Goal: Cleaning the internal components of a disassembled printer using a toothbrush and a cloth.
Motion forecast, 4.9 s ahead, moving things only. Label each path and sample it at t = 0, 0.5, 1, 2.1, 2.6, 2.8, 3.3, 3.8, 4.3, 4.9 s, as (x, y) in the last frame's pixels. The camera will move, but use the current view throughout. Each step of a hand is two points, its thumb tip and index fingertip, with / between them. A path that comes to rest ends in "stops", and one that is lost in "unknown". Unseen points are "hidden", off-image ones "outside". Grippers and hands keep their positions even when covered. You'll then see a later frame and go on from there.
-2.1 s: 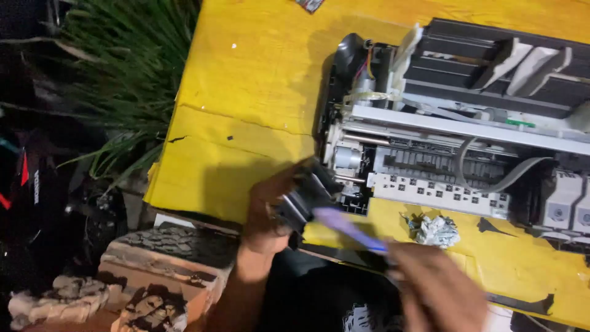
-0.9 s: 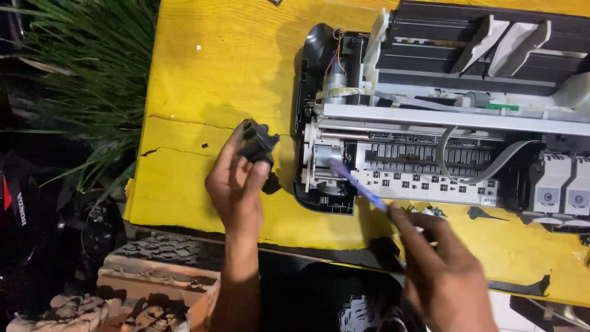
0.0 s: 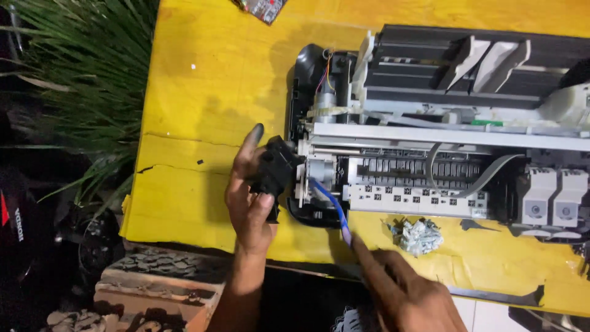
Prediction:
black plastic printer part: (275, 171) (284, 179) (268, 174) (266, 175) (269, 173) (270, 172) (269, 171) stops
blue and purple toothbrush: (345, 229) (366, 256) (375, 217) (355, 190) (373, 190) (357, 185) (361, 206) (358, 178) (379, 177) (371, 245)
left hand: (268, 196)/(257, 132) (266, 201)/(283, 147) (247, 196)/(254, 141) (247, 200)/(256, 148) (250, 197)/(259, 145) (252, 198)/(260, 144) (252, 196)/(260, 147) (250, 193)/(263, 141) stops
right hand: (370, 292)/(354, 234) (399, 308)/(373, 254) (397, 261)/(384, 222) (386, 235)/(362, 192) (403, 242)/(380, 189) (380, 240)/(364, 184) (369, 244)/(361, 201) (423, 184)/(365, 176) (429, 197)/(395, 172) (369, 308)/(382, 247)

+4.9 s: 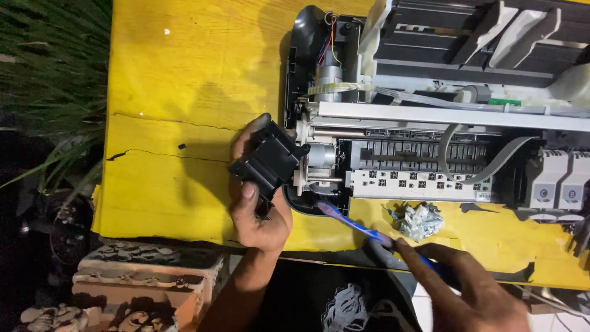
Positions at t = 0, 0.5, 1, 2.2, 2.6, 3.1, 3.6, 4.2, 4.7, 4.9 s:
blue and purple toothbrush: (383, 240) (413, 220) (361, 207) (363, 213) (367, 258) (374, 187) (380, 179) (397, 196) (383, 191) (363, 184)
left hand: (251, 189)/(260, 123) (247, 191)/(260, 126) (248, 187)/(260, 125) (244, 188)/(254, 131) (273, 183)/(247, 188) (242, 191)/(240, 149) (269, 181)/(249, 190) (244, 188)/(248, 139) (247, 190)/(251, 171) (241, 188)/(243, 146)
right hand: (381, 306)/(395, 242) (409, 229)/(420, 217) (365, 202)/(392, 169) (386, 248)/(377, 218) (393, 272)/(378, 254) (410, 230)/(386, 191) (432, 223)/(386, 178) (442, 247)/(413, 202) (414, 244)/(399, 193) (389, 241)/(376, 187)

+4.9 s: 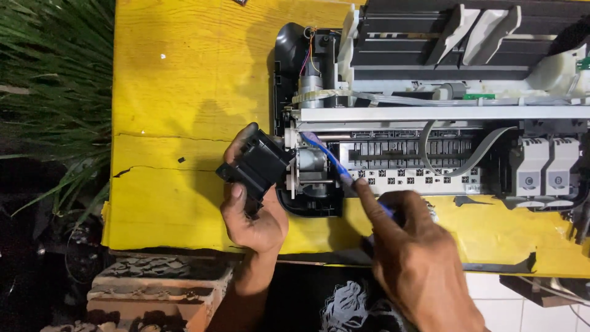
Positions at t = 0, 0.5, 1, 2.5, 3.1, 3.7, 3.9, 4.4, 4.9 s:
blue and purple toothbrush: (348, 181) (359, 185) (370, 179) (398, 146) (376, 139) (348, 134) (370, 128) (382, 126) (371, 126)
left hand: (234, 192)/(235, 153) (236, 194)/(235, 168) (237, 190)/(238, 148) (233, 192)/(233, 168) (237, 189)/(234, 163) (236, 189)/(238, 170) (232, 188)/(233, 148) (234, 186)/(245, 135) (234, 187)/(244, 134)
right hand: (378, 234)/(360, 182) (397, 241)/(372, 188) (409, 221)/(381, 183) (464, 168)/(428, 140) (423, 151)/(399, 136) (412, 102)/(355, 114) (456, 129)/(374, 108) (439, 94)/(387, 105) (406, 108)/(378, 110)

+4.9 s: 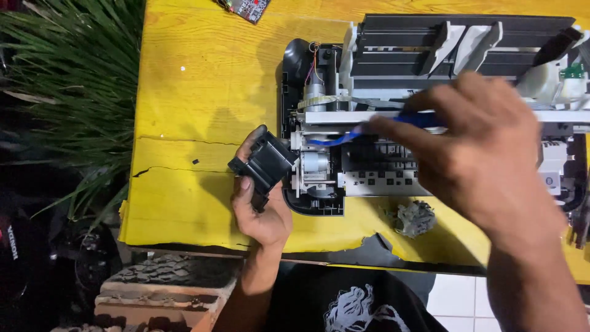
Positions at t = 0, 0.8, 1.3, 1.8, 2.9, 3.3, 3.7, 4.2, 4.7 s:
blue and purple toothbrush: (369, 126) (371, 124) (374, 132) (364, 156) (436, 169) (437, 169) (421, 160) (409, 206) (444, 209)
right hand: (400, 111)/(375, 112) (426, 107)/(382, 107) (424, 126)/(397, 125) (401, 174)/(390, 154) (449, 207)/(455, 174) (447, 226)/(437, 184) (424, 207)/(427, 167) (419, 244)/(422, 214) (452, 247)/(456, 215)

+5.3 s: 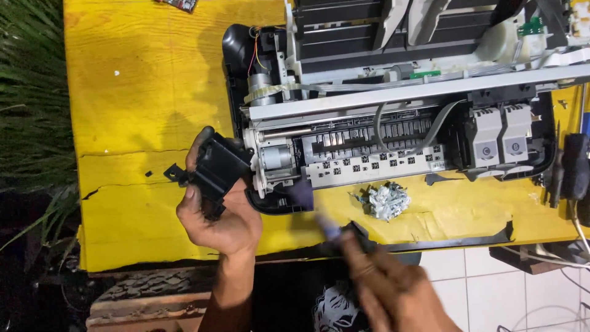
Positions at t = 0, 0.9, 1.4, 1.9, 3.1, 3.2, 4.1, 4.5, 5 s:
blue and purple toothbrush: (332, 231) (374, 175) (371, 170) (372, 162) (357, 217) (339, 218) (330, 206) (323, 216) (319, 206)
left hand: (188, 190)/(208, 132) (190, 192)/(205, 141) (202, 188)/(209, 132) (195, 193)/(203, 136) (196, 197)/(202, 187) (187, 194)/(200, 148) (186, 191)/(204, 139) (186, 193)/(200, 147) (186, 193)/(199, 145)
right hand: (356, 278)/(345, 232) (379, 188)/(390, 177) (381, 181)/(385, 181) (392, 182)/(390, 179) (390, 233)/(379, 218) (370, 234)/(348, 214) (366, 240)/(336, 204) (347, 240)/(332, 210) (337, 237)/(330, 205)

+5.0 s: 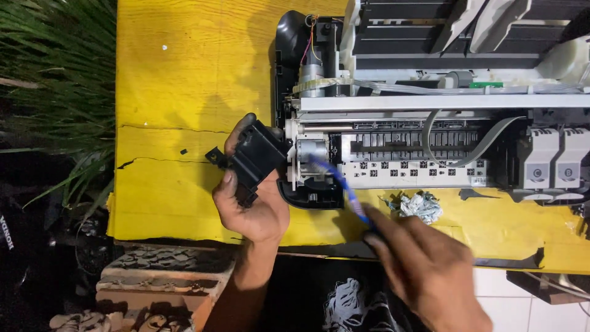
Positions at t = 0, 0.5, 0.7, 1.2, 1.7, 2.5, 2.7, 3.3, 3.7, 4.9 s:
black plastic printer part: (253, 157) (252, 157) (253, 158) (249, 157) (237, 155) (240, 154) (240, 153) (243, 154) (244, 154) (239, 159)
blue and purple toothbrush: (357, 207) (349, 224) (341, 229) (344, 223) (337, 219) (351, 217) (337, 254) (375, 229) (364, 217) (331, 238)
left hand: (228, 176)/(244, 129) (226, 175)/(246, 124) (229, 176)/(240, 135) (223, 176)/(242, 121) (210, 175)/(223, 133) (212, 174)/(223, 140) (215, 173)/(226, 140) (214, 173)/(227, 129) (216, 171)/(227, 132) (212, 176)/(224, 135)
right hand: (372, 240)/(370, 207) (365, 253)/(360, 225) (356, 257)/(350, 222) (356, 250)/(351, 215) (351, 255)/(345, 220) (368, 251)/(365, 217) (359, 285)/(349, 248) (395, 252)/(388, 229) (381, 242)/(374, 217) (318, 285)/(312, 242)

